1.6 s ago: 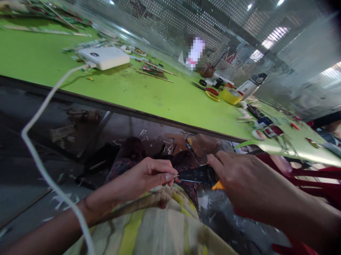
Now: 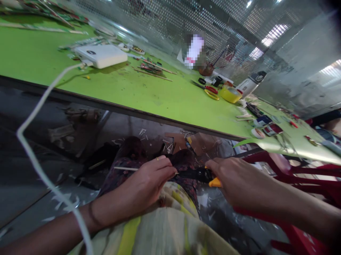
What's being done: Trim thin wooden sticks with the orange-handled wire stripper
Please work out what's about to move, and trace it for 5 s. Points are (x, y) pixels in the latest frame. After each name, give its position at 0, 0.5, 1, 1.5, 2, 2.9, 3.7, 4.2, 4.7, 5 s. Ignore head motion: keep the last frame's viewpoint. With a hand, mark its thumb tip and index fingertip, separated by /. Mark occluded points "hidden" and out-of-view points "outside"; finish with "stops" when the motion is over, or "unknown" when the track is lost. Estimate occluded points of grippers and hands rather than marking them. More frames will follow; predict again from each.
orange-handled wire stripper: (202, 174) (201, 176) (199, 180) (202, 190) (198, 189) (201, 193) (195, 199) (194, 194) (194, 193) (196, 200)
thin wooden stick: (129, 169) (127, 168) (124, 171) (127, 168) (121, 174) (124, 169) (123, 163) (120, 170) (119, 169) (119, 164)
left hand: (168, 177)/(178, 178) (164, 175)/(177, 172) (167, 179)/(170, 182) (170, 200)/(170, 187) (168, 196)/(166, 189) (166, 196)/(173, 179) (159, 188)/(162, 187) (165, 185)/(163, 191) (164, 195)/(159, 190) (161, 195)/(163, 188)
right hand: (228, 181)/(213, 178) (224, 180)/(211, 178) (217, 188)/(207, 185) (206, 201)/(206, 203) (206, 197)/(201, 200) (206, 202)/(203, 209) (196, 210)/(202, 217) (204, 201)/(199, 194) (200, 203)/(199, 208) (197, 212)/(204, 219)

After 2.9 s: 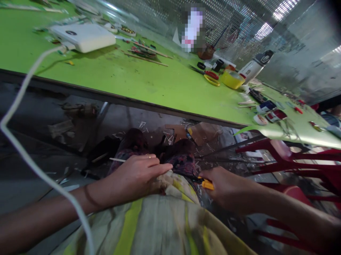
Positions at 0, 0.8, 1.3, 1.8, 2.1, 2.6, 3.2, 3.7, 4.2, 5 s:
orange-handled wire stripper: (199, 181) (193, 187) (193, 182) (193, 181) (194, 188) (197, 179) (200, 182) (197, 181) (201, 185) (202, 187)
thin wooden stick: (120, 160) (118, 154) (115, 161) (114, 160) (114, 156) (117, 160) (116, 158) (114, 165) (121, 155) (113, 156)
left hand: (165, 185)/(171, 168) (157, 177)/(159, 177) (162, 175)/(162, 180) (161, 184)/(157, 180) (159, 184)/(161, 177) (164, 184)/(156, 183) (163, 177)/(163, 177) (165, 179)/(156, 185) (165, 182)/(162, 181) (164, 186)/(159, 178)
right hand: (204, 189)/(202, 196) (194, 197)/(201, 203) (203, 188)/(198, 182) (198, 190)/(198, 194) (195, 199)/(203, 205) (208, 183)/(201, 176) (200, 193)/(203, 195) (205, 189)/(202, 190) (205, 194)/(206, 198) (201, 196)/(206, 203)

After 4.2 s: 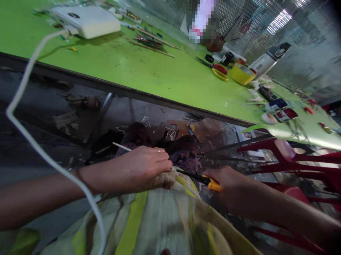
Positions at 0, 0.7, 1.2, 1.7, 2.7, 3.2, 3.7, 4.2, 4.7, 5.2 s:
orange-handled wire stripper: (205, 181) (205, 183) (203, 171) (204, 174) (206, 182) (204, 174) (205, 185) (201, 171) (199, 172) (201, 178)
thin wooden stick: (124, 147) (117, 149) (116, 149) (116, 150) (117, 148) (119, 162) (119, 150) (116, 161) (116, 158) (115, 156)
left hand: (169, 176)/(165, 175) (168, 180)/(163, 173) (172, 167)/(167, 176) (169, 181)/(164, 174) (167, 178)/(164, 173) (171, 172)/(165, 180) (167, 180)/(166, 176) (169, 171)/(161, 180) (169, 170)/(163, 175) (168, 178)/(159, 180)
right hand: (209, 191)/(210, 194) (205, 192)/(209, 199) (223, 174)/(210, 168) unknown

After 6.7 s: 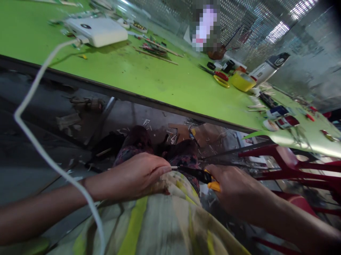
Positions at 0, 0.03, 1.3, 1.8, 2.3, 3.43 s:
thin wooden stick: (173, 167) (173, 168) (114, 169) (173, 167) (173, 167) (173, 170)
left hand: (171, 170)/(167, 180) (170, 169)/(167, 180) (168, 177)/(164, 176) (171, 170)/(178, 172) (171, 170)/(177, 175) (173, 173)/(180, 179)

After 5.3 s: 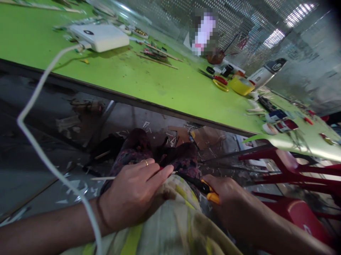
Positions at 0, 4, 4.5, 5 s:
thin wooden stick: (108, 178) (171, 175) (171, 177) (115, 177)
left hand: (165, 182)/(172, 170) (173, 179)/(180, 188) (173, 179)/(178, 187) (163, 175)/(170, 163)

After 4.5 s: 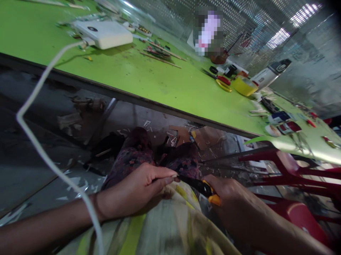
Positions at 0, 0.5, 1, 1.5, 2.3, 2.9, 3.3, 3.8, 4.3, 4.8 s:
orange-handled wire stripper: hidden hidden (201, 183) (201, 184) (198, 181) (198, 179) (197, 180) (194, 174) (200, 179) (198, 162)
thin wooden stick: (173, 177) (116, 175) (172, 171) (172, 171) (172, 167) (172, 167) (171, 166) (169, 158) (166, 158) (162, 127)
left hand: (175, 179)/(179, 187) (165, 175)/(172, 163) (173, 175)/(179, 178) (175, 174)/(171, 188) (169, 172)/(176, 171) (173, 170)/(175, 179) (173, 170)/(165, 185) (169, 173)/(170, 163) (168, 160)/(175, 156) (157, 131)/(170, 125)

